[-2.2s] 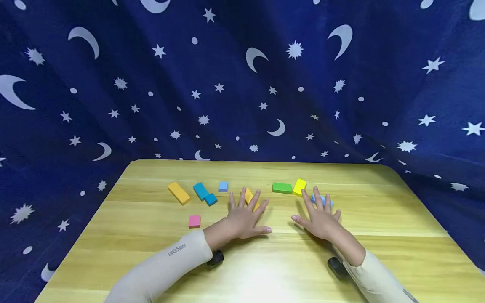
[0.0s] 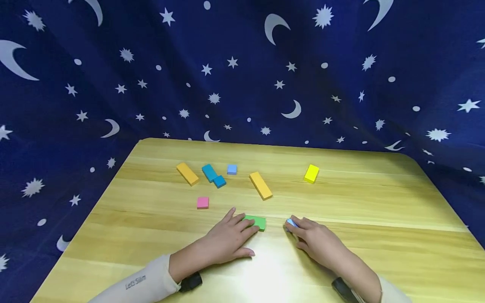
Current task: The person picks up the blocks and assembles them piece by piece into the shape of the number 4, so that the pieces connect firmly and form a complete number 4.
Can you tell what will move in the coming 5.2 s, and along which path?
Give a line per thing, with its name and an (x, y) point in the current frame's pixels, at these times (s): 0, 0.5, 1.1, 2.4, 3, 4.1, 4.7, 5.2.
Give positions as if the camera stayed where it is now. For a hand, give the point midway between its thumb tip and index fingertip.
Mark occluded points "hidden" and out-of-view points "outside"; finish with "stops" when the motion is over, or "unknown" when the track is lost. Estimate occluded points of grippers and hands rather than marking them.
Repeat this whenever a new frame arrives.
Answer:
green rectangular block: (255, 223) (249, 222) (249, 222) (256, 223) (256, 221) (262, 215) stops
light blue rectangular block: (296, 227) (278, 225) (276, 230) (269, 253) (269, 253) (266, 241) stops
left hand: (262, 243) (256, 228) (255, 225) (262, 242) (260, 238) (264, 231) stops
right hand: (297, 237) (280, 229) (276, 232) (274, 260) (275, 257) (274, 250) stops

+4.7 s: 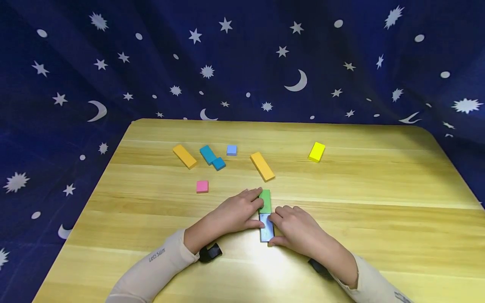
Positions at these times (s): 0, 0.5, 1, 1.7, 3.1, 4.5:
green rectangular block: (264, 201) (264, 201) (264, 202) (261, 204) (251, 236) (256, 234)
light blue rectangular block: (267, 227) (266, 227) (265, 227) (263, 230) (250, 268) (255, 265)
pink square block: (202, 186) (202, 186) (202, 186) (202, 186) (203, 187) (259, 201)
left hand: (268, 219) (270, 218) (270, 220) (268, 222) (256, 258) (261, 255)
right hand: (275, 235) (275, 236) (274, 236) (273, 234) (205, 190) (263, 205)

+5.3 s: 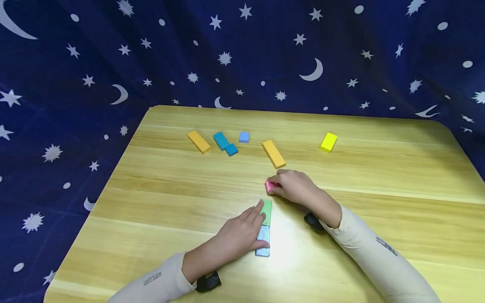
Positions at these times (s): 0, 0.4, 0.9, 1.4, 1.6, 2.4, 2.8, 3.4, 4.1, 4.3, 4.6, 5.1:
yellow rectangular block: (329, 142) (329, 142) (329, 142) (329, 142) (329, 142) (329, 142) (329, 142) (329, 142) (329, 142) (329, 142) (329, 142) (320, 168)
right hand: (275, 189) (277, 187) (276, 189) (273, 191) (273, 192) (272, 193) (273, 193) (272, 193) (294, 169) (317, 150) (323, 151) (321, 159)

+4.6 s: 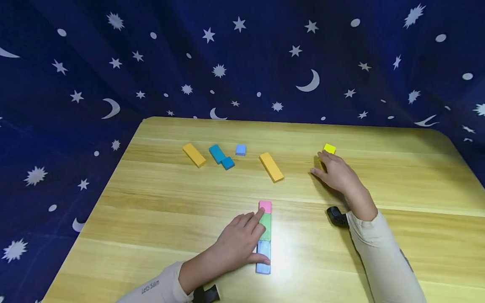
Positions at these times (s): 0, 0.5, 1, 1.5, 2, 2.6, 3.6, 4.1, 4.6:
yellow rectangular block: (327, 153) (319, 181) (316, 185) (296, 200) (286, 206) stops
right hand: (322, 162) (320, 172) (320, 183) (300, 201) (288, 208) (284, 209) stops

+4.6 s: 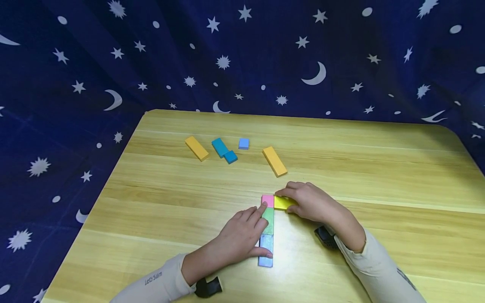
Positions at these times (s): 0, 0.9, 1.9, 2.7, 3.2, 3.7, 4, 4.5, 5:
long orange block: (275, 162) (275, 162) (272, 162) (272, 163) (272, 165) (275, 168) (275, 173) (275, 175) (275, 178)

